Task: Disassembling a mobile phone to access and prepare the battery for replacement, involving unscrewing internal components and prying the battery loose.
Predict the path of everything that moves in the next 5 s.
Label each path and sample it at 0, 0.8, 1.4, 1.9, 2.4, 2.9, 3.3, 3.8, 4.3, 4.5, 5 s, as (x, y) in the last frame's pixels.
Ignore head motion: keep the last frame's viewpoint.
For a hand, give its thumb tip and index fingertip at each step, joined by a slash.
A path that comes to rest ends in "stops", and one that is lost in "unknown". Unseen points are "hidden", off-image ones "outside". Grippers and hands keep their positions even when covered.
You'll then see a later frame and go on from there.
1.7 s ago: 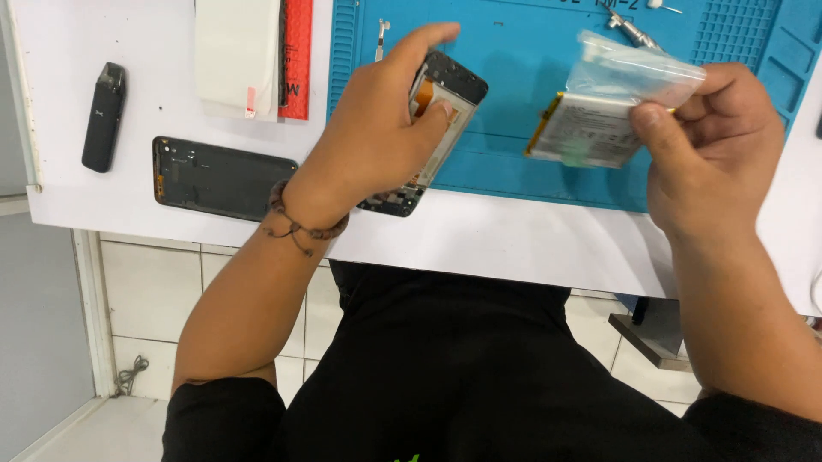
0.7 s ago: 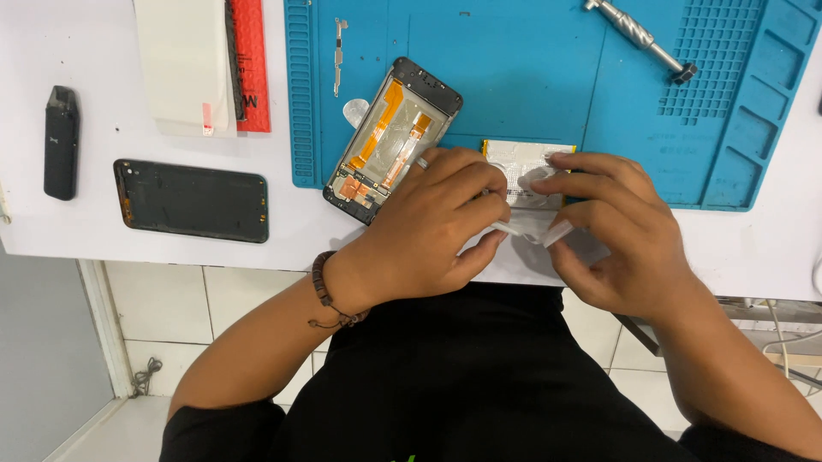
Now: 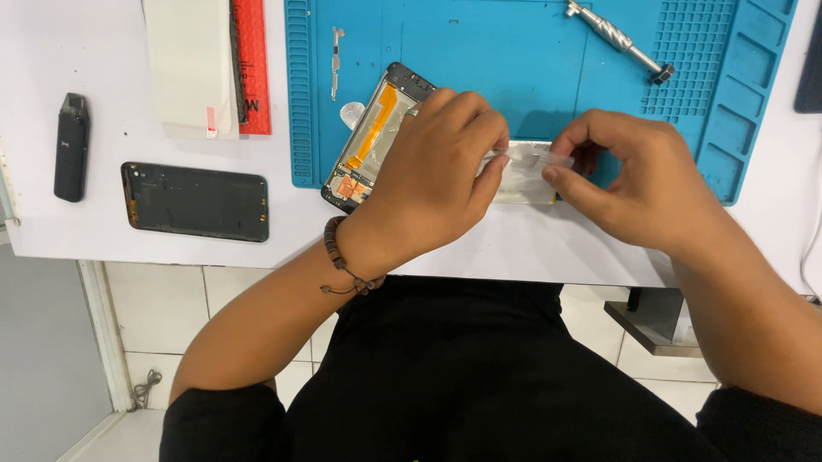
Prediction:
left hand: (499, 155)/(494, 154) (497, 134)/(488, 145) (499, 163)/(495, 171) (487, 165)/(502, 171) (500, 178)/(500, 179) (494, 169)/(511, 170) (512, 173)/(501, 178) (519, 182)/(503, 171) (508, 167)/(508, 175) (513, 179)/(515, 175) (520, 190)/(515, 182)
right hand: (552, 168)/(558, 164) (562, 141)/(568, 140) (563, 152)/(572, 162) (570, 162)/(571, 171) (562, 169)/(569, 180) (565, 167)/(555, 169) (547, 177)/(552, 171) (540, 173)/(542, 165) (539, 165)/(541, 172) (540, 169)/(542, 172) (533, 192)/(532, 178)

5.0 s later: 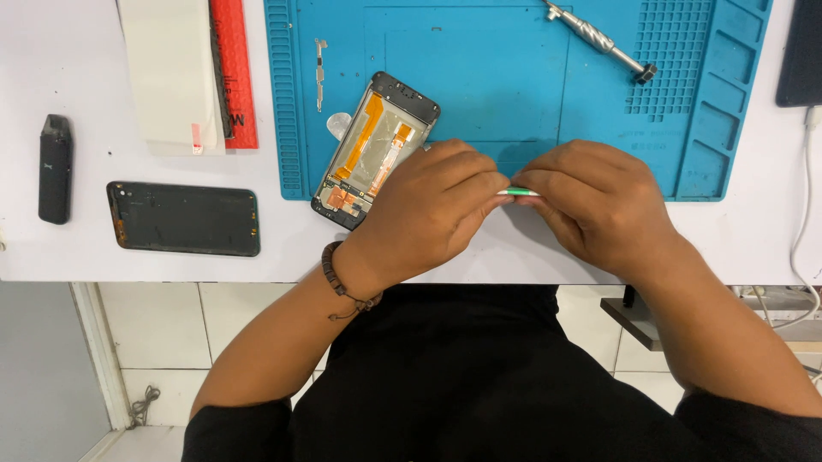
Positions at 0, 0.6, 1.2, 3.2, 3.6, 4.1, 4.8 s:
silver phone battery with green sticker: (518, 193) (509, 174) (491, 196) (446, 200) (461, 206) (457, 214) (446, 210)
left hand: (510, 195)/(504, 187) (475, 202)/(491, 174) (465, 189)/(440, 213) (461, 190)/(464, 158) (480, 201)/(480, 179) (483, 211)/(483, 185) (476, 194)/(482, 179)
right hand: (522, 196)/(521, 181) (499, 231)/(516, 193) (518, 199)/(519, 182) (704, 64)/(691, 44) (533, 200)/(528, 196) (527, 196)/(523, 200) (509, 188)/(506, 193)

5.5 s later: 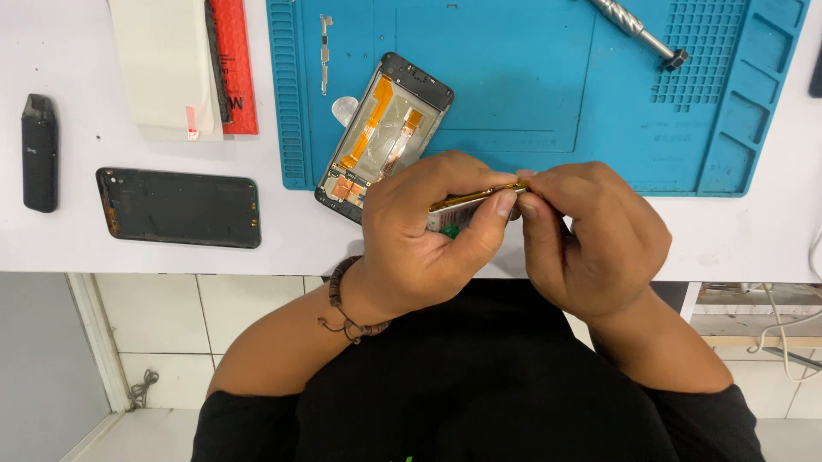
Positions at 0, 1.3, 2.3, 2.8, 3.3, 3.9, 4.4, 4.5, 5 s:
silver phone battery with green sticker: (470, 210) (467, 208) (471, 194) (496, 190) (483, 215) (491, 203) (504, 199) (507, 197) (530, 184)
silver tweezers: hidden (562, 215) (565, 110) (589, 146) stops
strip of yellow tape: hidden hidden hidden hidden hidden (471, 170) (479, 170) (476, 180) (460, 221)
left hand: (508, 197)/(510, 181) (500, 194)/(502, 177) (487, 178)/(497, 154) (465, 177)/(479, 113) (483, 169)/(488, 177) (461, 174)/(456, 171) (458, 187)/(471, 183) (454, 195)/(467, 191) (429, 236)/(438, 234)
right hand: (534, 190)/(533, 186) (532, 184)/(521, 180) (579, 107)/(587, 78) (523, 189)/(516, 175) (514, 192)/(499, 186) (512, 190)/(502, 182) (533, 174)/(521, 170) (540, 170)/(527, 172) (573, 148)/(546, 161)

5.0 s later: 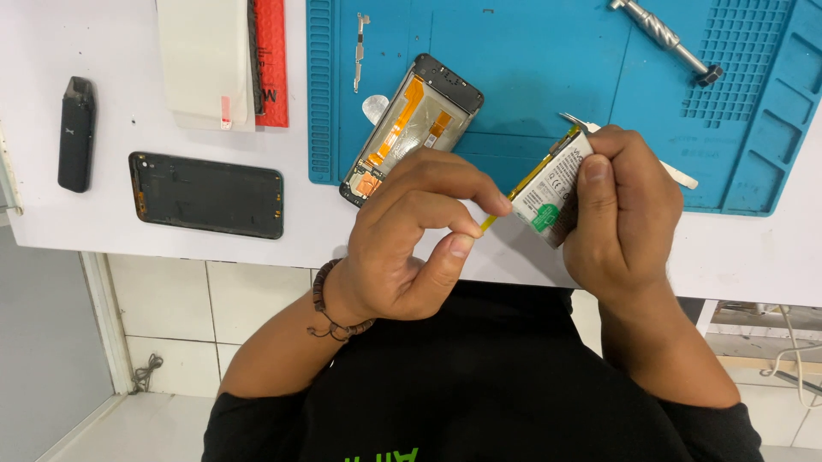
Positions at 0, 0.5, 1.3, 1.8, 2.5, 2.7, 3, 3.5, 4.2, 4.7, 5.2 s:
silver phone battery with green sticker: (555, 190) (557, 196) (569, 215) (545, 209) (552, 235) (561, 238) (569, 246) (592, 251) (630, 236) (603, 216) (561, 203)
strip of yellow tape: (491, 221) (494, 217) (539, 244) (523, 239) (547, 231) (538, 223) (506, 216) (485, 208) (386, 219) (246, 259) hidden
left hand: (459, 234)/(467, 232) (500, 220)/(488, 179) (531, 279)/(529, 227) (533, 243)/(534, 250) (524, 227)/(520, 240) (513, 222)/(508, 239) (485, 213)/(481, 231) (454, 204)/(446, 218) (389, 221)/(390, 210) (247, 238)/(238, 239) (234, 266)/(255, 273)
right hand: (601, 156)/(572, 168) (600, 162)/(574, 178) (593, 172)/(570, 202) (534, 280)/(525, 156) (556, 270)/(502, 201) (573, 270)/(501, 191) (593, 272)/(495, 199) (644, 263)/(506, 213) (684, 245)/(539, 195) (628, 246)/(534, 163) (552, 243)/(522, 151)

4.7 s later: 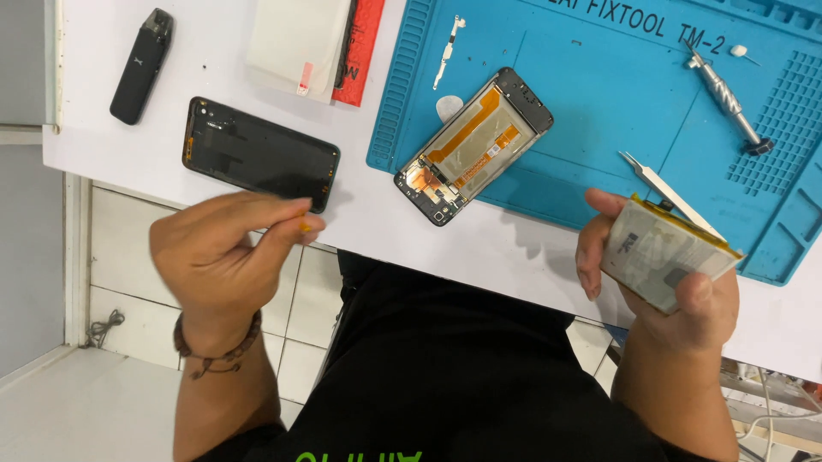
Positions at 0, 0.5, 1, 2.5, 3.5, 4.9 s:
silver phone battery with green sticker: (664, 254) (625, 234) (579, 232) (569, 211) (569, 210) (587, 211)
left hand: (310, 207)/(303, 205) (247, 235)/(267, 247) (214, 233)/(227, 247) (528, 207)/(564, 129) (515, 205)/(572, 123) (547, 191)/(539, 204)
right hand: (693, 285)/(596, 193) (613, 270)/(592, 179) (535, 247)/(592, 172) (539, 237)/(578, 158) (544, 222)/(582, 163) (554, 241)/(608, 155)

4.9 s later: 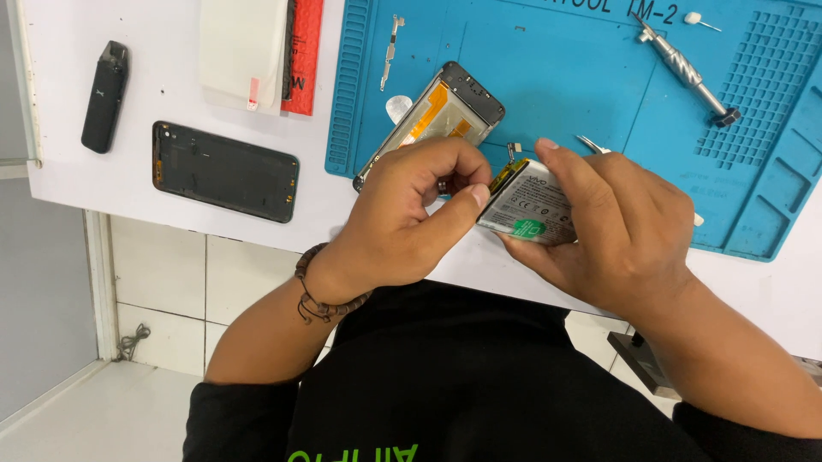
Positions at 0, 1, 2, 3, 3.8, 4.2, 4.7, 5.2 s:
silver phone battery with green sticker: (529, 205) (549, 191) (536, 204) (540, 198) (536, 194) (531, 192) (552, 188) (548, 196)
left hand: (483, 189)/(477, 202) (485, 199)/(490, 193) (477, 205)/(473, 210) (486, 194)/(479, 204) (480, 187)/(474, 196) (474, 192)/(466, 191) (475, 189)/(473, 181) (492, 185)/(494, 175)
right hand: (504, 238)/(550, 147) (492, 227)/(578, 133) (489, 232)/(555, 148) (515, 215)/(580, 153) (507, 206)/(574, 150) (502, 203)/(565, 148) (495, 222)/(576, 130) (491, 225)/(569, 137)

